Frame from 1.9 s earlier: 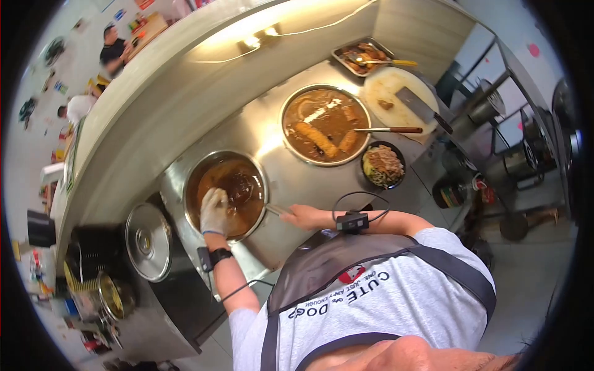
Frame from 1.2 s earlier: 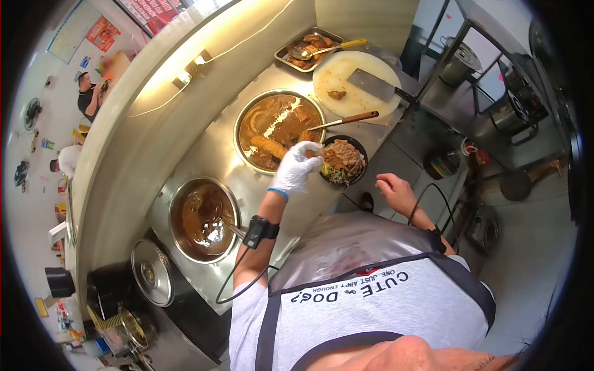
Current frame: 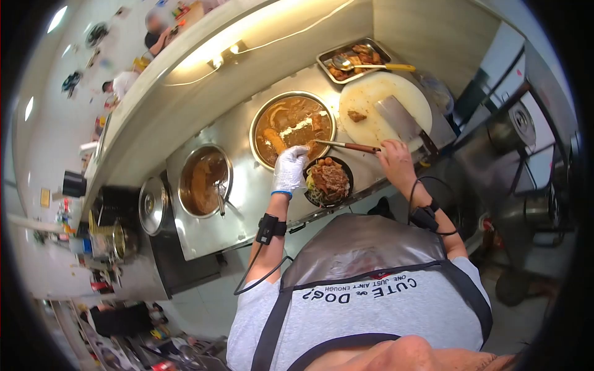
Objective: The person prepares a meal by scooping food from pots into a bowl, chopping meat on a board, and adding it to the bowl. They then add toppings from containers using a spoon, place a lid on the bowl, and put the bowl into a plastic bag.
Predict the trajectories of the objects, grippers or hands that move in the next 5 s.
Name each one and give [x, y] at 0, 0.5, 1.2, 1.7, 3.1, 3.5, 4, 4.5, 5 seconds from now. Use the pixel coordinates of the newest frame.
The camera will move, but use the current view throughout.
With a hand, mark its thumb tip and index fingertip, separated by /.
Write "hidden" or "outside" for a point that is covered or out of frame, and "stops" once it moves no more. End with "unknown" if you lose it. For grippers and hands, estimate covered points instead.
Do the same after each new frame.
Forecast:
wooden-handled ladle: [343, 145] [339, 143] [346, 140] [345, 138] [340, 142] [339, 142] [332, 141] [337, 150] [337, 150]
braised meat roll piece: hidden hidden hidden hidden hidden hidden [284, 106] [277, 100] [393, 118]
left hand: [304, 157]/[307, 151] [297, 149]/[295, 142] [292, 140]/[291, 135] [284, 139]/[283, 135] [312, 124]/[298, 117] [305, 121]/[297, 116] [291, 111]/[287, 109] [288, 103]/[285, 98] [401, 125]/[395, 121]
right hand: [379, 154]/[384, 145] [356, 148]/[361, 150] [362, 149]/[369, 152] [362, 152]/[369, 154] [369, 159]/[368, 156] [367, 159]/[369, 157] [357, 156]/[360, 156] [403, 137]/[408, 131] [427, 135]/[428, 137]

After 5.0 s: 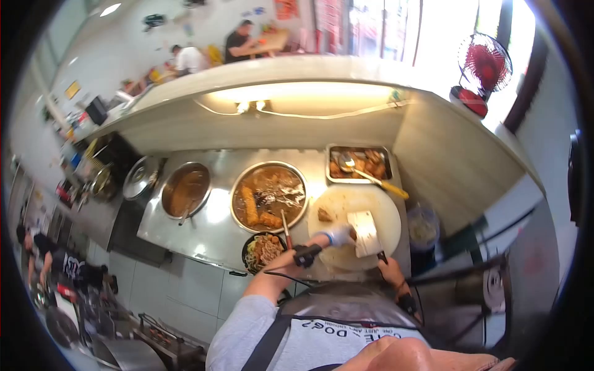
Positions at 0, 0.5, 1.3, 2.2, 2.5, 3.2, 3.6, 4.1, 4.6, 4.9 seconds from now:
cleaver: [365, 233] [378, 226] [376, 225] [339, 214] [338, 220] [363, 235] [356, 242] stops
braised meat roll piece: [352, 235] [350, 238] [350, 238] hidden hidden [361, 244] hidden hidden hidden hidden
left hand: [354, 244]/[352, 237] [330, 211]/[328, 204] [348, 227]/[347, 225] [356, 233]/[353, 234] [358, 235]/[354, 233] [356, 256]/[361, 248] [353, 253]/[361, 246] stops
right hand: [378, 262]/[380, 265] [390, 258]/[397, 252] [387, 254]/[392, 251] [360, 253]/[366, 252] [362, 255]/[368, 255] [382, 257]/[390, 256] [378, 264]/[385, 261] [374, 267]/[382, 263] stops

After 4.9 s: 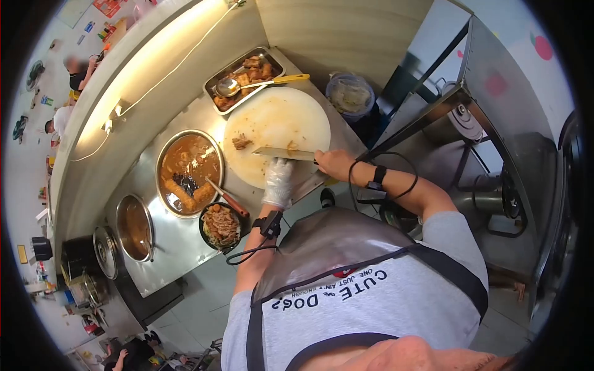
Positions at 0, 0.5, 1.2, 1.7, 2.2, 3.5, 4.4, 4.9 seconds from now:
cleaver: [284, 153] [283, 154] [278, 157] [277, 158] [280, 155] [277, 160] stops
right hand: [320, 165]/[323, 159] [319, 167]/[323, 160] [318, 167]/[321, 161] [316, 170]/[320, 162] [316, 168]/[320, 160] [311, 172]/[317, 163] stops

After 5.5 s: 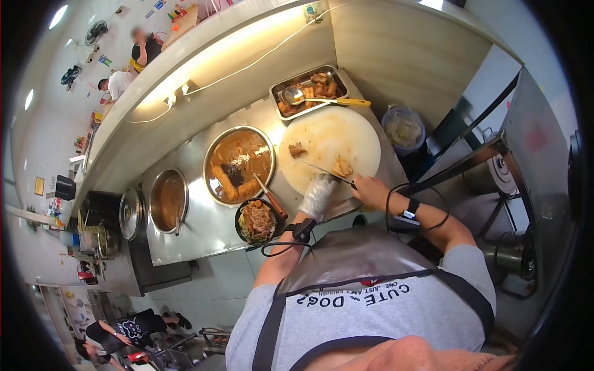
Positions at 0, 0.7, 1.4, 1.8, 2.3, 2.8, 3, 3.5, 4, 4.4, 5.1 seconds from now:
cleaver: [327, 172] [326, 173] [327, 169] [327, 166] [338, 147] [342, 145] [362, 147] [376, 153] [379, 160] [373, 169] [350, 187]
left hand: [330, 189]/[335, 184] [333, 191]/[336, 183] [331, 188]/[334, 185] [332, 189]/[335, 187] [325, 182]/[326, 178] [304, 150]/[322, 143] [310, 140]/[324, 138] [349, 179]/[352, 164] [337, 171]/[327, 151] [347, 177]/[344, 156] [348, 166]/[344, 151]
right hand: [352, 189]/[359, 186] [351, 190]/[357, 187] [351, 187]/[358, 186] [350, 188]/[358, 187] [359, 168]/[366, 171] [363, 164]/[371, 172] [380, 170]/[387, 178] [389, 179]/[393, 185] [390, 185]/[393, 193] [382, 195]/[385, 203] [351, 199]/[354, 208]

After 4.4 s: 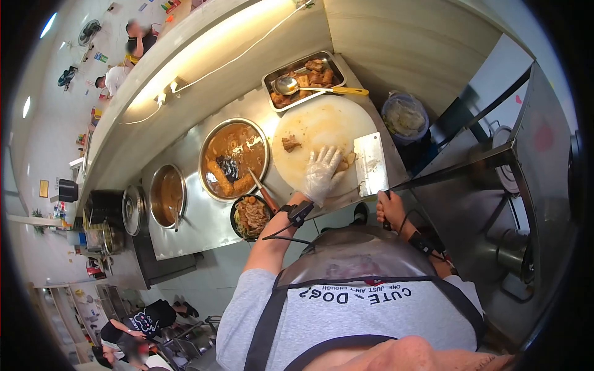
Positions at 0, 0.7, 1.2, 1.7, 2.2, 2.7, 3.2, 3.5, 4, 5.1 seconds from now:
cleaver: [370, 164] [343, 183] [258, 206] [248, 224] [297, 163] [337, 146] [325, 153] stops
braised meat roll piece: [342, 164] hidden hidden hidden hidden [240, 226] stops
left hand: [342, 173]/[338, 151] [342, 162]/[337, 146] [247, 202]/[235, 193] [231, 221]/[226, 213] [245, 210]/[226, 207] [273, 171]/[255, 158] [296, 136]/[305, 122] [301, 141]/[314, 132] [321, 141]/[324, 146] [308, 129]/[307, 133]
right hand: [379, 193]/[382, 201] [346, 195]/[349, 205] [283, 224]/[292, 225] [274, 235]/[283, 235] [327, 184]/[334, 189] [366, 158]/[372, 154] [316, 190]/[309, 184] [326, 168]/[324, 163] [335, 167]/[333, 161] [334, 151]/[324, 146]

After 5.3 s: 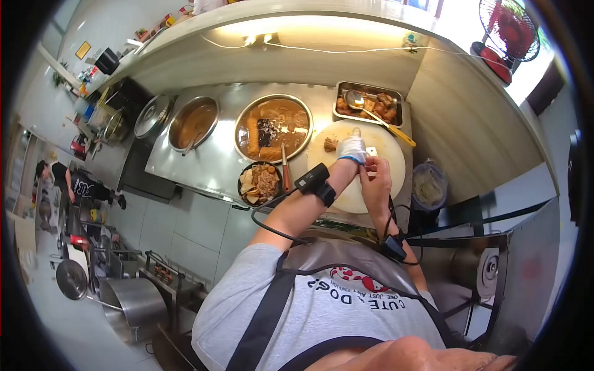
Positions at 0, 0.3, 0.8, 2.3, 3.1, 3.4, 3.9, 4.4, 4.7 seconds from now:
yellow-handled ladle: [380, 120] [380, 120] [380, 120] [380, 120] [380, 120] [376, 120] [374, 106] [301, 127] [289, 130]
left hand: [360, 138]/[354, 139] [360, 129]/[361, 142] [350, 131]/[347, 138] [376, 186]/[360, 178] [294, 216]/[298, 226] [246, 218]/[252, 220] [240, 200]/[242, 200] [245, 198]/[244, 198] [237, 197]/[236, 198]
right hand: [362, 167]/[366, 161] [369, 162]/[372, 160] [355, 174]/[358, 165] [378, 179]/[349, 177] [407, 148]/[418, 141] [398, 139]/[407, 135] [385, 127]/[385, 131] [313, 141]/[320, 143] [296, 146]/[304, 142]

